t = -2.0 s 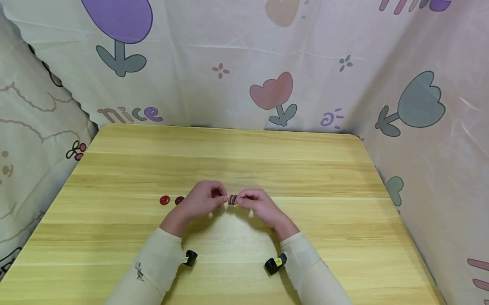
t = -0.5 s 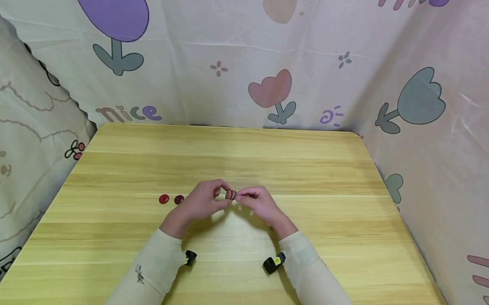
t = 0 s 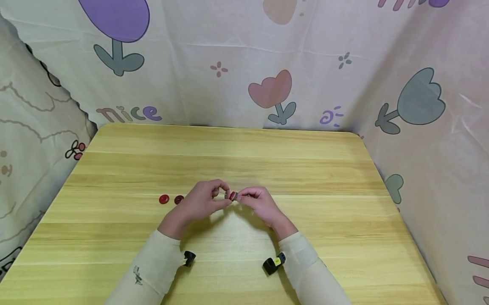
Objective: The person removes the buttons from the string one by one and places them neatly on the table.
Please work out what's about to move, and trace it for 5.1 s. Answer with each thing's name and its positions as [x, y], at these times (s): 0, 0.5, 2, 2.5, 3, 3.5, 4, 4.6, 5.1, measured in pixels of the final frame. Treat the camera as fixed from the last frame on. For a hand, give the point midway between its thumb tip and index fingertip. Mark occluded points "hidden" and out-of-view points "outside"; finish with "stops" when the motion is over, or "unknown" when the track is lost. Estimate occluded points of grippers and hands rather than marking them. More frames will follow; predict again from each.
light pink button: [227, 195] [221, 193] [190, 187] [183, 187] [177, 187] [172, 185] [161, 188] [150, 194] [149, 198]
thin beige string: [222, 194] [227, 195] [212, 193] [211, 194] [210, 195] [212, 201] stops
left hand: [225, 200] [218, 198] [186, 190] [179, 190] [173, 190] [168, 188] [156, 192] [145, 197] [142, 202]

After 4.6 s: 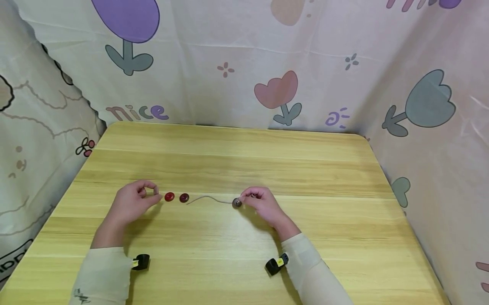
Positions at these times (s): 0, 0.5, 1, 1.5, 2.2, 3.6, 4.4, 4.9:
thin beige string: [214, 199] [214, 199] [214, 199] [214, 199] [214, 199] [221, 202] [229, 203] [228, 201]
left hand: [152, 194] [149, 199] [148, 198] [150, 196] [151, 193] [213, 195] [222, 204] [221, 202]

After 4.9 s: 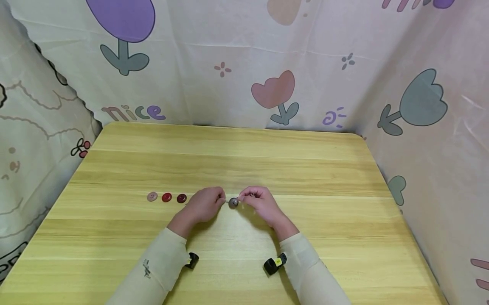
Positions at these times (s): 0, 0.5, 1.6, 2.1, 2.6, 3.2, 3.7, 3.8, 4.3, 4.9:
red button: hidden [224, 197] [218, 195] [215, 196] [208, 195] [196, 192] [185, 190] [183, 190] [176, 189] [170, 191]
dark gray-brown button: [233, 202] [227, 196] [222, 196] [222, 197] [221, 196] [221, 195] [223, 196] [223, 196] [223, 197] [229, 202]
thin beige string: [226, 202] [221, 194] [226, 196] [226, 196] [214, 196] [213, 194] [212, 194] [212, 194] [212, 195] [214, 202]
left hand: [218, 202] [212, 192] [214, 201] [211, 201] [203, 199] [190, 196] [179, 194] [177, 194] [171, 193] [163, 195]

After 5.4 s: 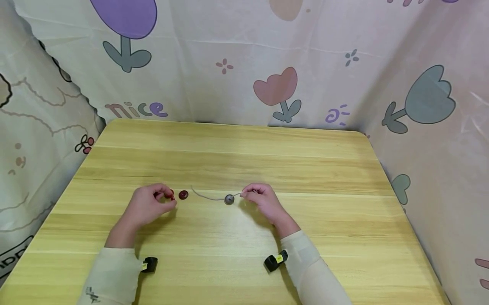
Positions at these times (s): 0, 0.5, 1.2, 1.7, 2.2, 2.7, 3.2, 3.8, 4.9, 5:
red button: [173, 197] [175, 204] [179, 206] [179, 207] hidden hidden hidden hidden hidden hidden
dark gray-brown button: [229, 199] [229, 199] [229, 199] [229, 199] [229, 199] [229, 199] [229, 199] [229, 199] [220, 190] [220, 189]
thin beige string: [215, 199] [215, 199] [215, 200] [215, 200] [215, 200] [216, 200] [220, 200] [223, 199] [226, 191] [226, 190]
left hand: [166, 202] [169, 208] [174, 210] [174, 211] [177, 205] [195, 198] [210, 200] [213, 202] [205, 186] [204, 186]

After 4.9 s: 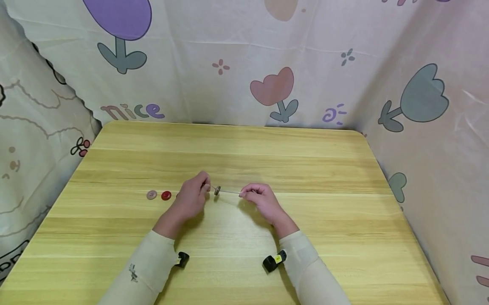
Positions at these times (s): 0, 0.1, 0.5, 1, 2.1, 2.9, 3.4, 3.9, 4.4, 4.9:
light pink button: [216, 191] [216, 190] [214, 190] [213, 194] [195, 193] [178, 190] [170, 190] [162, 197] [158, 204] [162, 208]
dark gray-brown button: [218, 191] [218, 190] [216, 190] [214, 194] [222, 199] [221, 199] [238, 201] stops
thin beige string: [223, 191] [223, 191] [221, 191] [221, 194] [212, 196] [211, 196] [216, 200] stops
left hand: [203, 187] [202, 187] [207, 189] [208, 198] [188, 196] [174, 195] [164, 194] [156, 202] [152, 207] [156, 212]

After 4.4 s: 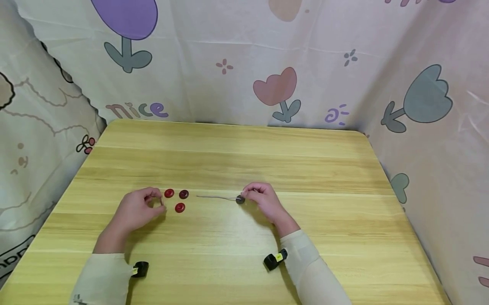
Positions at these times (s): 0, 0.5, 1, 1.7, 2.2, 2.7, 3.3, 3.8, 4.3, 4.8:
thin beige string: [219, 197] [219, 197] [219, 197] [218, 197] [219, 197] [219, 197] [231, 199] [234, 199] [236, 197] [238, 195]
left hand: [156, 204] [159, 210] [160, 210] [160, 209] [161, 203] [186, 188] [222, 197] [228, 201] [229, 202] [224, 201]

